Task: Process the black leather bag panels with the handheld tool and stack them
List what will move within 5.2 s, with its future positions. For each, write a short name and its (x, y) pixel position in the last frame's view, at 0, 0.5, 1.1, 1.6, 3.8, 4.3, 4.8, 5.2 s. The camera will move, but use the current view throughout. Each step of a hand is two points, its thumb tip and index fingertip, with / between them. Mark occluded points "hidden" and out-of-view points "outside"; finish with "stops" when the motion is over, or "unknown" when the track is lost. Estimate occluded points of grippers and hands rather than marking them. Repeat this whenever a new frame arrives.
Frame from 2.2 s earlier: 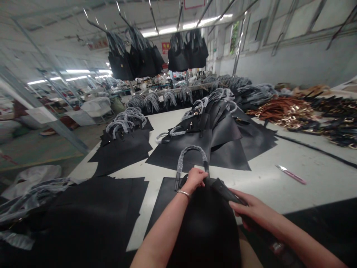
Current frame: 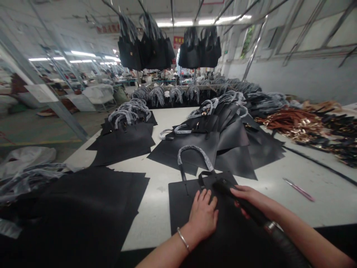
black handheld tool with hose: (237, 199) (225, 202) (206, 202) (205, 202) hidden hidden (255, 191) (280, 195)
black leather bag panel with handle: (209, 217) (209, 217) (209, 217) (209, 217) (153, 162) (106, 151) stops
black leather bag panel with handle: (186, 150) (186, 150) (186, 150) (186, 150) (186, 150) (186, 150) (198, 148) (227, 211)
black leather bag panel with handle: hidden hidden hidden hidden hidden (190, 168) (189, 167) (174, 223)
left hand: (218, 210)/(218, 197) (219, 215)/(219, 213) (221, 219)/(219, 217) (220, 217)/(219, 215) (138, 131)/(132, 127) (178, 167)/(184, 158) (186, 166)/(188, 168) (232, 262)/(231, 256)
right hand: (228, 188)/(227, 189) (216, 190)/(216, 192) (197, 198)/(195, 197) (197, 201)/(194, 199) unknown

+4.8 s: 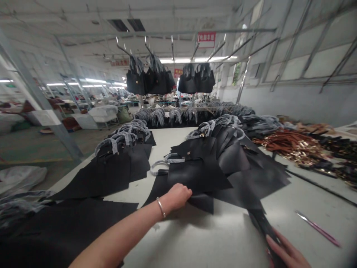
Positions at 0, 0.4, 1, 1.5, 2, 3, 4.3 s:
black handheld tool with hose: (267, 232) (297, 241) (264, 246) (268, 238) (257, 227) (277, 228) (272, 241)
black leather bag panel with handle: (196, 176) outside outside outside outside outside outside
black leather bag panel with handle: (187, 199) outside outside stops
left hand: (185, 197)/(187, 198) outside (214, 213)/(209, 194) (242, 246)/(236, 227) (244, 251)/(242, 233) (241, 255)/(243, 239) (223, 223)/(225, 213)
right hand: (267, 234)/(266, 225) (288, 237)/(286, 224) (258, 238)/(254, 226) (251, 220)/(251, 227) (243, 208)/(246, 214) (262, 213)/(261, 214) (268, 239)/(262, 224)

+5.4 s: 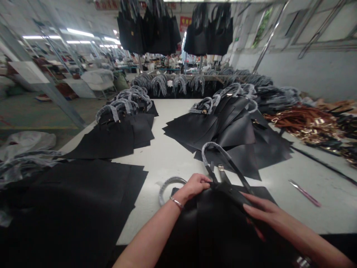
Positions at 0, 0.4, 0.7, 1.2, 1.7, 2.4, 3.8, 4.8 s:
black handheld tool with hose: (241, 201) (238, 200) (226, 197) (233, 197) (235, 205) (254, 203) (273, 218) (287, 245)
black leather bag panel with handle: (229, 227) (229, 226) (230, 229) (236, 232) (245, 229) (262, 222) (267, 248) (270, 255)
left hand: (210, 188)/(214, 188) (202, 193)/(202, 181) (206, 196)/(205, 187) (210, 199)/(209, 188) (216, 202)/(217, 192) (232, 168)/(231, 163) (241, 199)/(240, 203) (259, 222)/(254, 213)
right hand: (239, 198)/(234, 188) (241, 202)/(234, 188) (227, 198)/(221, 184) (230, 198)/(224, 185) (236, 201)/(226, 187) (256, 210)/(254, 196) (277, 227)/(261, 202) (294, 258)/(272, 228)

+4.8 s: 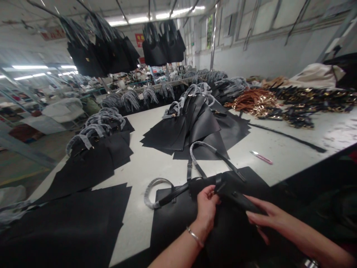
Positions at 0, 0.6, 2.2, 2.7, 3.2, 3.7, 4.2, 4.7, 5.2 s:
black handheld tool with hose: (243, 203) (246, 187) (268, 190) (226, 176) (225, 163) (225, 164) (224, 176) (223, 169) (240, 193)
black leather bag panel with handle: (237, 216) (237, 215) (231, 188) (222, 183) (219, 173) stops
left hand: (224, 193)/(221, 188) (219, 195)/(218, 186) (171, 175)/(176, 165) (203, 178)/(201, 172) (206, 174)/(205, 166) (205, 171)/(206, 165) (206, 172)/(206, 164) (206, 171)/(206, 164) (203, 168)/(205, 162)
right hand: (244, 209)/(236, 194) (241, 190)/(238, 180) (271, 195)/(267, 186) (220, 175)/(219, 174) (218, 158)/(218, 159) (217, 161)/(216, 157) (222, 179)/(217, 174) (220, 172)/(219, 163) (242, 201)/(234, 189)

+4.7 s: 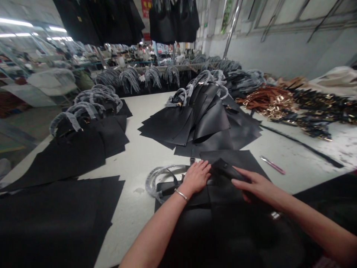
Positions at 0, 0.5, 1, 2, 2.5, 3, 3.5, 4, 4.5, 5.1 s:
black handheld tool with hose: (235, 177) (253, 208) (244, 190) (247, 197) (248, 202) (249, 206) (245, 193) (247, 182) (242, 184) (209, 186)
black leather bag panel with handle: (235, 186) (235, 186) (246, 170) (242, 189) (224, 174) (159, 178) (117, 181) stops
left hand: (211, 174)/(212, 165) (209, 170)/(211, 163) (209, 170)/(211, 163) (187, 187)/(188, 174) (165, 163)/(163, 166) (86, 81)/(81, 92) (208, 203)/(209, 195) (209, 205)/(211, 190) (200, 208)/(199, 190) (198, 210)/(186, 178)
right hand: (234, 182)/(230, 168) (259, 221)/(244, 200) (243, 195)/(236, 179) (254, 212)/(248, 191) unknown

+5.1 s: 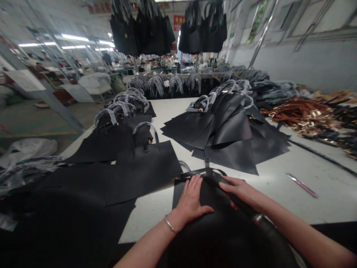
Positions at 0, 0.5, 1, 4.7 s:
black handheld tool with hose: (229, 190) (224, 198) (214, 196) (238, 200)
black leather bag panel with handle: (211, 216) (211, 216) (211, 216) (234, 197)
left hand: (214, 212)/(203, 179) (217, 217)/(213, 205) (207, 211)/(208, 210) (202, 162)/(209, 157)
right hand: (218, 181)/(216, 180) (222, 196)/(216, 190) (208, 192)/(205, 191) (241, 206)/(235, 192)

